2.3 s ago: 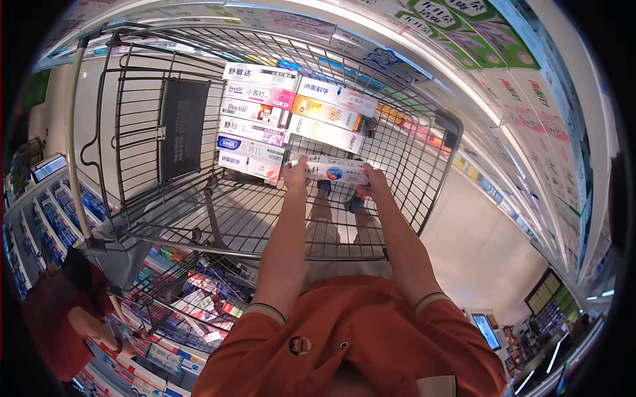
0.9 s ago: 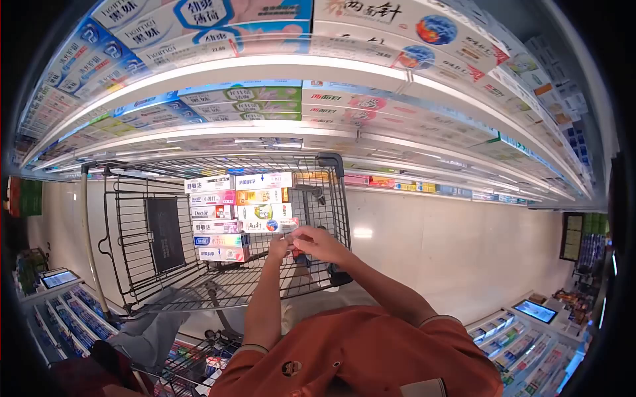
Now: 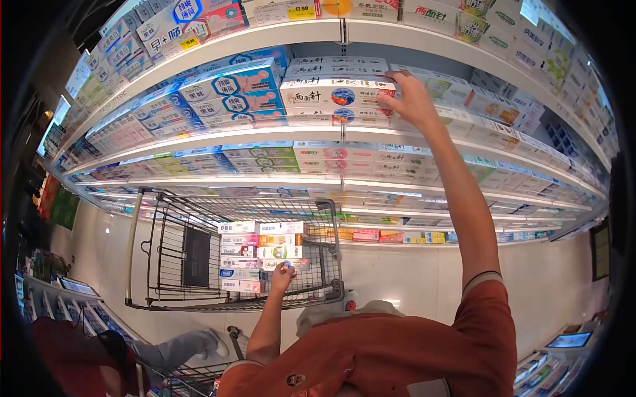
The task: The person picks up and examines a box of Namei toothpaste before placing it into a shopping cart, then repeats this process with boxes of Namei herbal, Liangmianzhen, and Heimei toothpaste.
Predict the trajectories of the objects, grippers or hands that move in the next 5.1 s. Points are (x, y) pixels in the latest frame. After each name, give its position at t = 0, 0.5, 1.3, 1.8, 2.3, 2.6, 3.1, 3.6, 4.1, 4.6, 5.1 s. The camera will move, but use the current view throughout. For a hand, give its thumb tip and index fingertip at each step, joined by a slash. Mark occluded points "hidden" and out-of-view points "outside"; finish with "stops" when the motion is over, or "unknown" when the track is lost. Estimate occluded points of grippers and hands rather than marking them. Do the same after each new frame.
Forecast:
white Liangmianzhen toothpaste box: (340, 94) (349, 100) (376, 171) (360, 191) (360, 197) (361, 200) (365, 206) (365, 213) (357, 220) (326, 229) (288, 258)
left hand: (293, 267)/(283, 263) (280, 245)/(275, 240) (334, 175)/(331, 162) (308, 193)/(312, 193) (304, 197)/(313, 196) (309, 199)/(309, 187) (327, 220)/(318, 193) (316, 208)/(318, 213) (312, 209)/(317, 211) (287, 225)/(292, 228) (256, 246)/(263, 253)
right hand: (380, 97)/(390, 76) (389, 110)/(396, 94) (438, 171)/(431, 161) (422, 182)/(412, 172) (411, 214)/(415, 177) (409, 218)/(413, 183) (413, 206)/(410, 191) (407, 210)/(403, 198) (397, 225)/(398, 200) (361, 224)/(363, 219) (307, 248)/(315, 250)

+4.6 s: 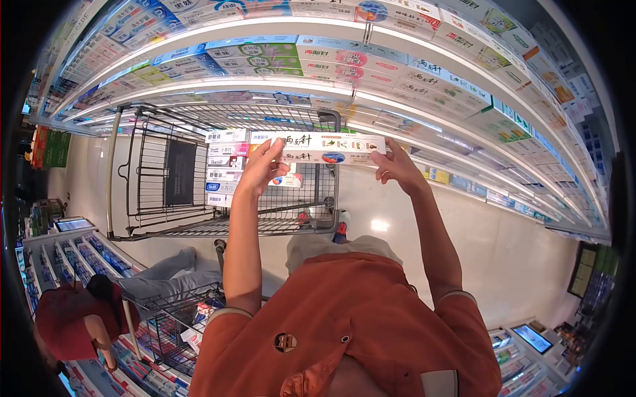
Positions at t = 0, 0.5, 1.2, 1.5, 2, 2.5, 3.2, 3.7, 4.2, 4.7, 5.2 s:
white Liangmianzhen toothpaste box: (327, 148) (291, 180) (291, 195) (288, 193) (286, 191) (280, 188) (218, 171) stops
metal wire shopping cart: (224, 171) (224, 171) (224, 171) (224, 171) (224, 171) (224, 171) (224, 171) (216, 168) (217, 169) (214, 166) (183, 165)
left hand: (278, 139)/(286, 143) (242, 160)/(251, 169) (259, 173)/(261, 181) (260, 171)/(268, 174) (274, 174)/(282, 178) (284, 172)/(292, 174) (292, 195)/(284, 195) (270, 218)/(262, 217) (265, 214)/(258, 212) (256, 210)/(249, 209) (216, 206)/(212, 204)
right hand: (373, 151)/(374, 144) (302, 166)/(312, 169) (296, 181)/(302, 184) (291, 179)/(297, 180) (289, 177)/(295, 180) (297, 183)/(308, 178) (335, 164)/(335, 148) (340, 186)/(348, 175) (332, 196)/(336, 190) (319, 195)/(322, 189) (273, 193)/(279, 187)

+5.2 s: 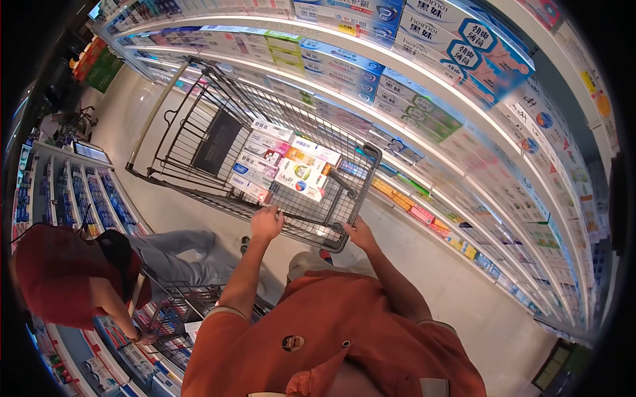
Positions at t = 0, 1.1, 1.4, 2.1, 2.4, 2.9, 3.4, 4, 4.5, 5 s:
blue and white Heimei toothpaste box: (472, 33) (472, 33) (472, 33) (472, 33) (468, 56) (488, 77) (463, 130) (419, 140) (406, 149) (404, 157)
metal wire shopping cart: (260, 157) (242, 145) (243, 141) (248, 141) stops
left hand: (281, 214)/(276, 210) (278, 203)/(273, 200) (290, 195)/(286, 197) (297, 190)/(292, 188) (337, 151)/(334, 141) (432, 80)/(424, 69) (407, 111)/(407, 102) (368, 115)/(370, 113) (361, 127)/(366, 126) (357, 133)/(364, 135)
right hand: (345, 225)/(349, 219) (299, 197)/(308, 191) (333, 190)/(333, 179) (501, 92)/(520, 77) (502, 89)/(512, 77) (520, 128)/(532, 118) (497, 167)/(506, 153) (446, 182)/(464, 150) (435, 186)/(445, 161) (436, 182)/(440, 169)

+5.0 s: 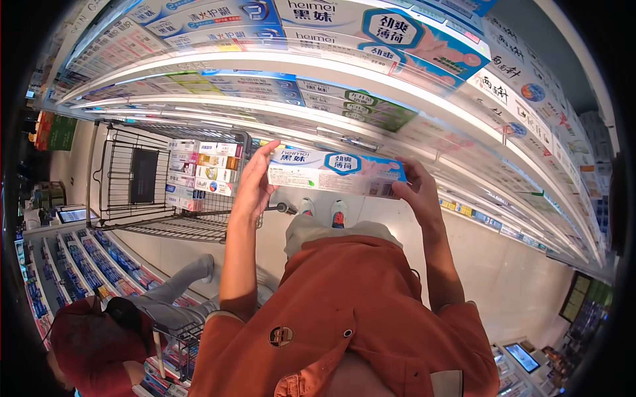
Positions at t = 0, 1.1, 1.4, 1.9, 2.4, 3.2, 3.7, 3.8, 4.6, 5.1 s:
blue and white Heimei toothpaste box: (337, 172) (331, 169) (306, 180) (243, 191) (201, 205) (214, 198) (209, 196) (214, 198) (206, 207) (206, 207)
left hand: (262, 153)/(278, 145) (277, 163)/(280, 152) (275, 187)/(275, 165) (242, 191)/(241, 179) (203, 197)/(203, 202) (216, 194)/(216, 202) (212, 187)/(215, 193) (212, 183)/(211, 185) (197, 177)/(190, 170) (223, 166)/(215, 154)
right hand: (393, 185)/(396, 159) (389, 168)/(379, 175) (364, 177)/(351, 188) (301, 185)/(293, 203) (274, 192)/(277, 198) (278, 212)/(282, 216) (268, 207)/(272, 197) (273, 205)/(276, 185) (466, 61)/(485, 34) (462, 85)/(477, 61)

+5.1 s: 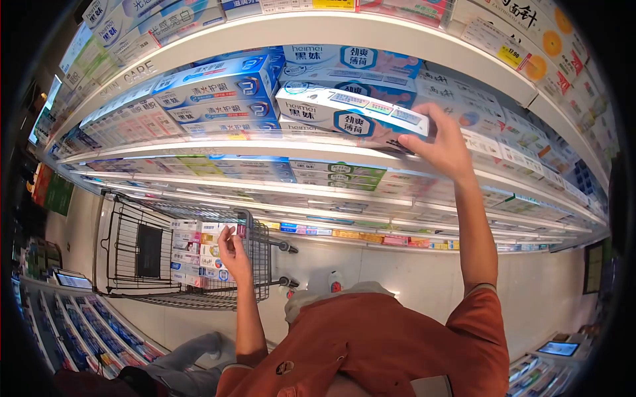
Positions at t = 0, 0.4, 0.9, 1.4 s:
blue and white Heimei toothpaste box: (353, 114) (374, 159) (340, 212) (321, 215)
left hand: (235, 236)/(227, 227) (322, 170)/(328, 149) (290, 205)/(288, 189) (261, 208)/(272, 201)
right hand: (403, 139)/(413, 117) (429, 187)/(442, 159) (390, 217)/(390, 197) (368, 237)/(373, 197)

